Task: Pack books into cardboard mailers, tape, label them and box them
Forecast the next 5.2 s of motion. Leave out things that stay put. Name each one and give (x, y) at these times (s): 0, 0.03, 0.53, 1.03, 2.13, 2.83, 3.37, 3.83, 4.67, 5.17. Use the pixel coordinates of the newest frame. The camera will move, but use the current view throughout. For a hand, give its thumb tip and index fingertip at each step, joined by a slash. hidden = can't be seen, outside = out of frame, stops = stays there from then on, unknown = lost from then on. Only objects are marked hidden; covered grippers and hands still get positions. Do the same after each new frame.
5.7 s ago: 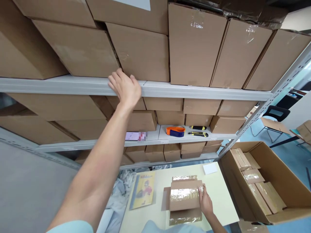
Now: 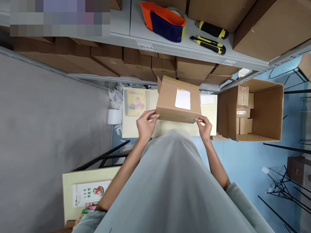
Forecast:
small cardboard mailer box with white label: (178, 101) (178, 100) (176, 111) (177, 112) (176, 112) (177, 111) (178, 115) (177, 114) (176, 102) (176, 110)
left hand: (157, 115)/(156, 111) (157, 116)/(156, 111) (158, 122)/(160, 119) (160, 117)/(162, 119) (165, 124)/(163, 123) (165, 122)/(165, 125) (158, 120)/(158, 116) (160, 117)/(160, 114) (160, 100)/(160, 98) (159, 108)/(159, 107)
right hand: (197, 118)/(196, 118) (196, 119)/(196, 119) (195, 122)/(193, 120) (190, 121)/(190, 119) (190, 124)/(191, 120) (190, 124)/(189, 122) (194, 124)/(194, 122) (194, 116)/(192, 122) (193, 101)/(193, 108) (194, 109)/(192, 116)

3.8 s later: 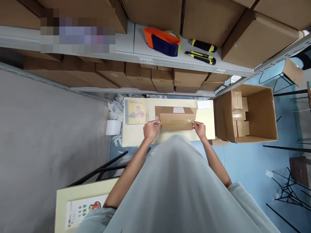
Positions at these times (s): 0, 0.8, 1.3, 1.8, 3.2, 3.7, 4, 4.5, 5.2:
small cardboard mailer box with white label: (176, 119) (175, 108) (175, 115) (173, 115) stops
orange and blue tape dispenser: (163, 42) (163, 42) (163, 42) (163, 42) (176, 123) (175, 125) (173, 130) (173, 137) (178, 121)
left hand: (161, 123)/(160, 121) (160, 107)/(159, 106) (159, 115)/(159, 114) (158, 108)/(157, 98) (174, 134)/(173, 134) (154, 123)/(156, 114) (155, 126)/(159, 126) (157, 129)/(158, 132) (149, 115)/(152, 117)
right hand: (193, 120)/(191, 126) (191, 106)/(191, 113) (192, 114)/(191, 120) (189, 105)/(186, 105) (172, 129)/(174, 129) (172, 133)/(174, 129) (174, 139)/(174, 136) (170, 145)/(177, 143) (174, 126)/(185, 128)

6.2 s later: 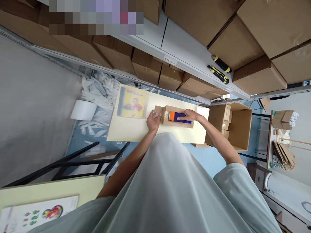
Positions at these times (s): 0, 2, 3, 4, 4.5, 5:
orange and blue tape dispenser: (179, 117) (201, 123) (197, 66) (190, 51) stops
right hand: (175, 120)/(184, 122) (201, 125)/(203, 124) (200, 73)/(204, 72) (204, 112)/(204, 108) (193, 118)/(191, 116) (196, 118)/(195, 116)

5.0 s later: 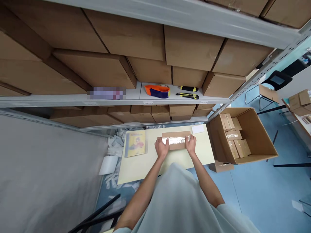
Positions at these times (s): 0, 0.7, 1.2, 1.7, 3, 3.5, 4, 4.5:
small cardboard mailer box with white label: (176, 140) (174, 149) (174, 150) (175, 147) (174, 150) (174, 148) stops
yellow picture book: (136, 144) (136, 144) (136, 144) (136, 144) (136, 144) (136, 144) (136, 143) (127, 142)
left hand: (167, 138)/(162, 137) (160, 159)/(161, 158) (159, 142)/(160, 144) (155, 150)/(157, 150) (165, 168)/(164, 168) (125, 151)/(125, 149) (126, 148)/(126, 149) (118, 143)/(119, 147)
right hand: (188, 135)/(190, 134) (188, 155)/(190, 158) (190, 139)/(188, 143) (194, 146)/(191, 148) (184, 131)/(183, 132) (135, 139)/(138, 137) (135, 156)/(138, 149) unknown

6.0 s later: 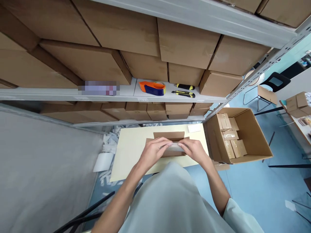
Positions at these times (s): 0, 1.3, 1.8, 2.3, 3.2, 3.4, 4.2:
yellow picture book: (174, 148) (169, 150) (168, 148) (168, 148) hidden hidden hidden
left hand: (170, 144)/(174, 145) (163, 145)/(164, 147) (147, 150)/(146, 144) (163, 163)/(161, 150) (158, 150)/(160, 150) (157, 148)/(157, 148) (153, 149)/(154, 145)
right hand: (180, 145)/(177, 144) (175, 147)/(176, 144) (190, 147)/(191, 146) (177, 164)/(176, 153) (183, 150)/(182, 150) (184, 149)/(183, 150) (183, 147)/(182, 145)

